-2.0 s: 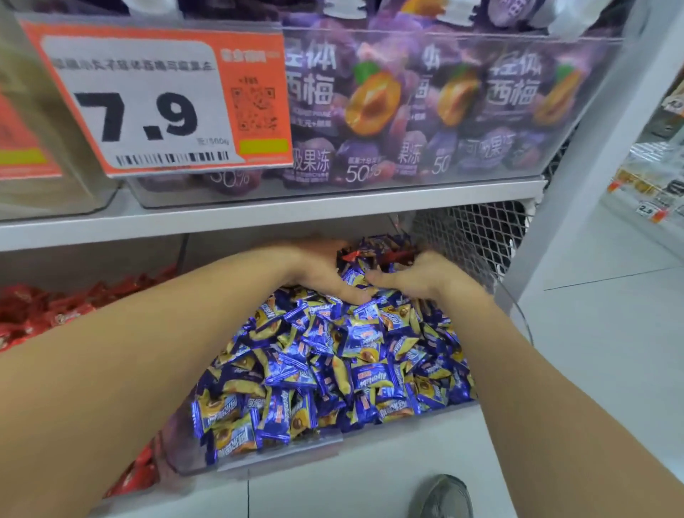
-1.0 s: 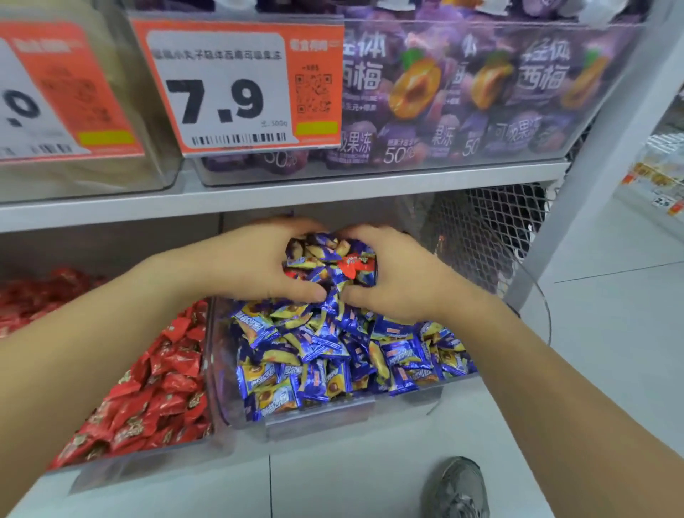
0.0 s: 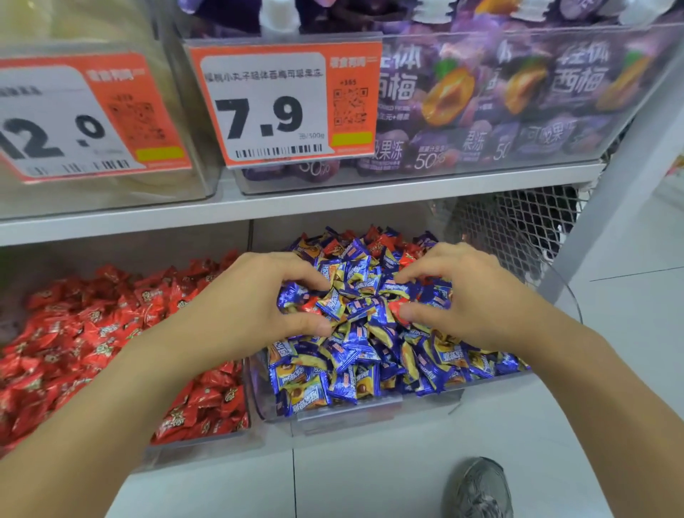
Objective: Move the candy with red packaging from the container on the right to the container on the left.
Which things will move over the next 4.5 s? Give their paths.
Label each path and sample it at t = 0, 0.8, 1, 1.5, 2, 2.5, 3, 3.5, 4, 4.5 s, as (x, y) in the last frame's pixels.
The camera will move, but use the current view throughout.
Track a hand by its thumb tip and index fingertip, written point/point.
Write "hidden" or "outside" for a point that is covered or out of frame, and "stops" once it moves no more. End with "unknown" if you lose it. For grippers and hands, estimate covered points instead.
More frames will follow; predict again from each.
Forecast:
bunch of red wrapped candies: (310, 307) (331, 235) (350, 234) (390, 231) (398, 232) (407, 233) (382, 240) (371, 226) (359, 212) (374, 235)
bunch of red wrapped candies: (400, 310) (449, 246) (438, 249) (425, 272) (461, 236) (464, 241) (444, 242) (426, 251) (437, 232) (421, 239)
left hand: (337, 338)/(334, 289) (341, 236)/(354, 230) (370, 227)/(366, 239) (400, 225)/(385, 238) (396, 226)/(385, 238) (423, 238)/(420, 240) (391, 261)/(389, 257) (410, 262)/(403, 255) (375, 211)/(365, 222) (385, 242)/(386, 233)
right hand: (392, 308)/(390, 281) (442, 248)/(434, 242) (424, 258)/(415, 239) (409, 300)/(404, 270) (441, 238)/(444, 227) (452, 246)/(448, 228) (432, 247)/(435, 250) (408, 264)/(409, 255) (428, 236)/(415, 220) (412, 231)/(417, 242)

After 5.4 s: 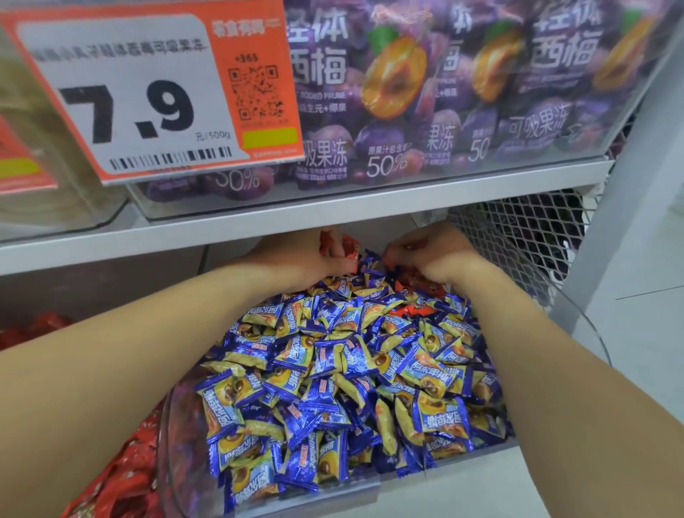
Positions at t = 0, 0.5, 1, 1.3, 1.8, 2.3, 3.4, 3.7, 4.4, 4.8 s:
bunch of red wrapped candies: (339, 248) (341, 256) (188, 305) (35, 383) hidden hidden hidden hidden hidden hidden
bunch of red wrapped candies: (406, 254) (422, 263) (291, 301) (113, 356) hidden hidden hidden hidden hidden hidden
bunch of red wrapped candies: hidden hidden hidden hidden hidden hidden (405, 279) (375, 271) (364, 335) (372, 319)
left hand: (359, 261)/(339, 259) (364, 264)/(358, 283) (219, 307)/(239, 311) (90, 411)/(82, 361) outside/(4, 323) (216, 355)/(230, 345) (388, 370)/(384, 303) (383, 341)/(333, 239) (313, 345)/(304, 312) (327, 357)/(328, 312)
right hand: (387, 252)/(387, 248) (405, 250)/(403, 249) (270, 272)/(263, 290) (80, 339)/(84, 333) (50, 378)/(43, 318) (358, 368)/(365, 297) (406, 334)/(386, 282) (368, 328)/(346, 263) (315, 380)/(324, 313) (332, 358)/(353, 267)

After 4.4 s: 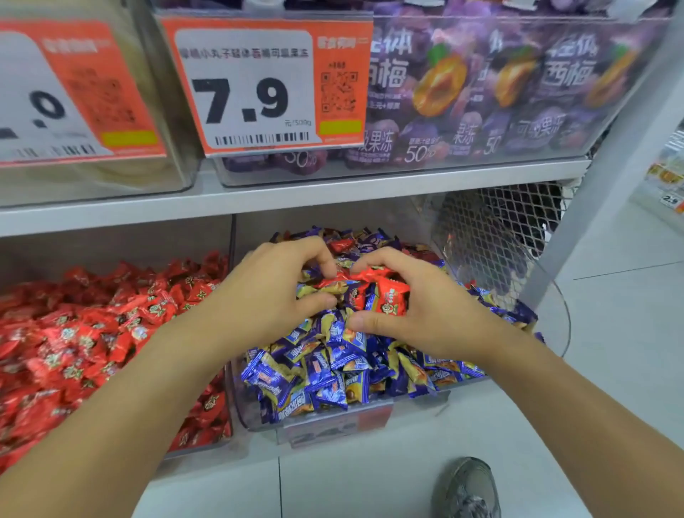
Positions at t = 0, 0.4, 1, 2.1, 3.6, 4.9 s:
bunch of red wrapped candies: (385, 290) (388, 280) (441, 274) (366, 236) (368, 229) (299, 250)
bunch of red wrapped candies: (333, 280) (330, 283) (360, 276) hidden (314, 239) (222, 254)
left hand: (341, 298)/(335, 271) (353, 308)/(353, 272) (385, 285)/(374, 257) (314, 213)/(310, 237) (341, 254)/(322, 262) (231, 243)/(226, 257)
right hand: (346, 324)/(351, 272) (357, 309)/(372, 236) (423, 279)/(401, 233) (331, 266)/(343, 217) (349, 235)/(361, 239) (280, 241)/(279, 252)

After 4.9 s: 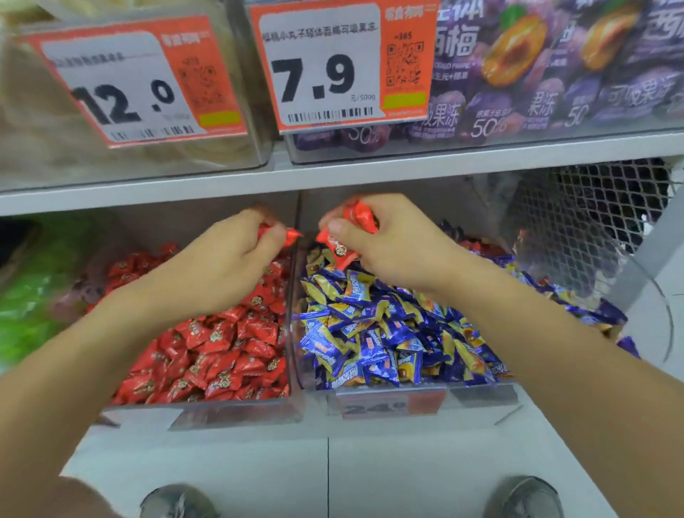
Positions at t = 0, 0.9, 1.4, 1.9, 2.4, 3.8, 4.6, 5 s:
bunch of red wrapped candies: hidden hidden hidden hidden hidden (444, 253) (460, 253) (433, 272)
left hand: (286, 224)/(281, 238) (342, 273)/(356, 272) (443, 309)/(424, 263) (428, 299)/(419, 261) (432, 311)/(415, 212) (437, 368)/(427, 264) (484, 294)/(464, 243) (453, 289)/(454, 260)
right hand: (331, 223)/(329, 235) (426, 288)/(426, 270) (472, 321)/(457, 245) (443, 214)/(453, 223) (436, 288)/(420, 260) (433, 372)/(419, 260) (505, 320)/(471, 228) (459, 289)/(456, 260)

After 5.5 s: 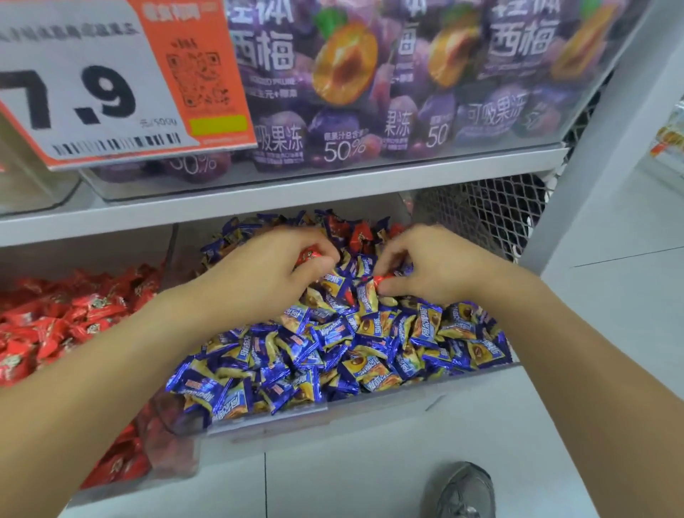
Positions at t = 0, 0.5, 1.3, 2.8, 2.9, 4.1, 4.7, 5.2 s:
bunch of red wrapped candies: (311, 257) (358, 238) hidden (195, 277) (128, 307) hidden hidden hidden
bunch of red wrapped candies: (382, 282) (388, 223) (377, 234) (284, 259) (228, 264) hidden hidden hidden
bunch of red wrapped candies: hidden hidden hidden hidden hidden (364, 334) (366, 312) (351, 237)
bunch of red wrapped candies: hidden hidden hidden hidden hidden (398, 290) (393, 271) (404, 235)
left hand: (335, 257)/(339, 257) (369, 252)/(351, 245) (306, 210)/(334, 220) (210, 248)/(223, 258) (133, 266)/(153, 280) (333, 445)/(316, 433) (378, 322)/(375, 285) (350, 240)/(360, 239)
right hand: (374, 289)/(375, 277) (390, 242)/(387, 246) (381, 232)/(360, 221) (255, 246)/(263, 262) (173, 284)/(193, 275) (394, 426)/(393, 427) (401, 267)/(378, 248) (412, 244)/(391, 249)

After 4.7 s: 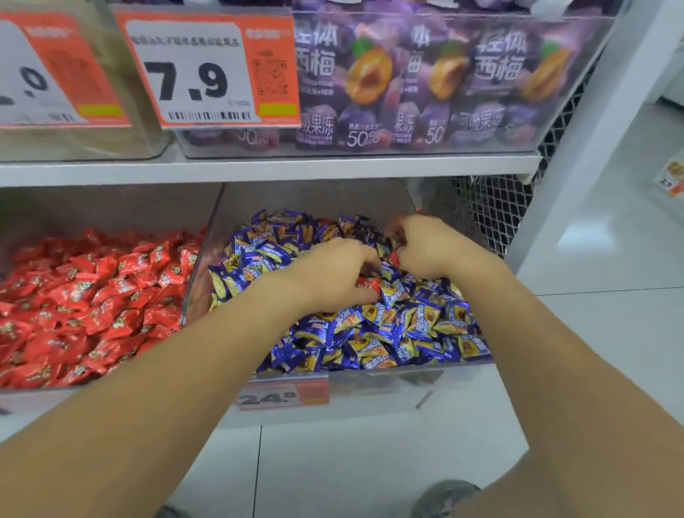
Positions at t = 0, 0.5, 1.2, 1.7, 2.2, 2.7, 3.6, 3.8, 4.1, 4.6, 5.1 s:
bunch of red wrapped candies: (369, 283) (363, 222) (364, 227) (296, 233) (256, 246) hidden hidden hidden hidden hidden hidden
bunch of red wrapped candies: (395, 254) (408, 224) (417, 219) (365, 255) (364, 256) hidden hidden hidden hidden hidden hidden
red wrapped candy: hidden hidden hidden hidden hidden hidden hidden hidden (342, 213) (343, 264) (362, 267)
left hand: (377, 292)/(379, 264) (362, 225)/(371, 226) (362, 222)/(357, 220) (305, 233)/(303, 231) (266, 232)/(276, 236) (103, 295)/(111, 226) (362, 310)/(356, 265) (359, 309)/(353, 256) (351, 285)/(323, 188) (325, 294)/(338, 230) (308, 256)/(324, 219)
right hand: (403, 252)/(386, 236) (415, 234)/(396, 236) (400, 231)/(394, 230) (335, 277)/(344, 264) (353, 263)/(345, 252) (139, 271)/(115, 227) (365, 208)/(395, 225) (351, 224)/(365, 245) (336, 236)/(338, 237) (327, 281)/(314, 244) (344, 279)/(337, 250)

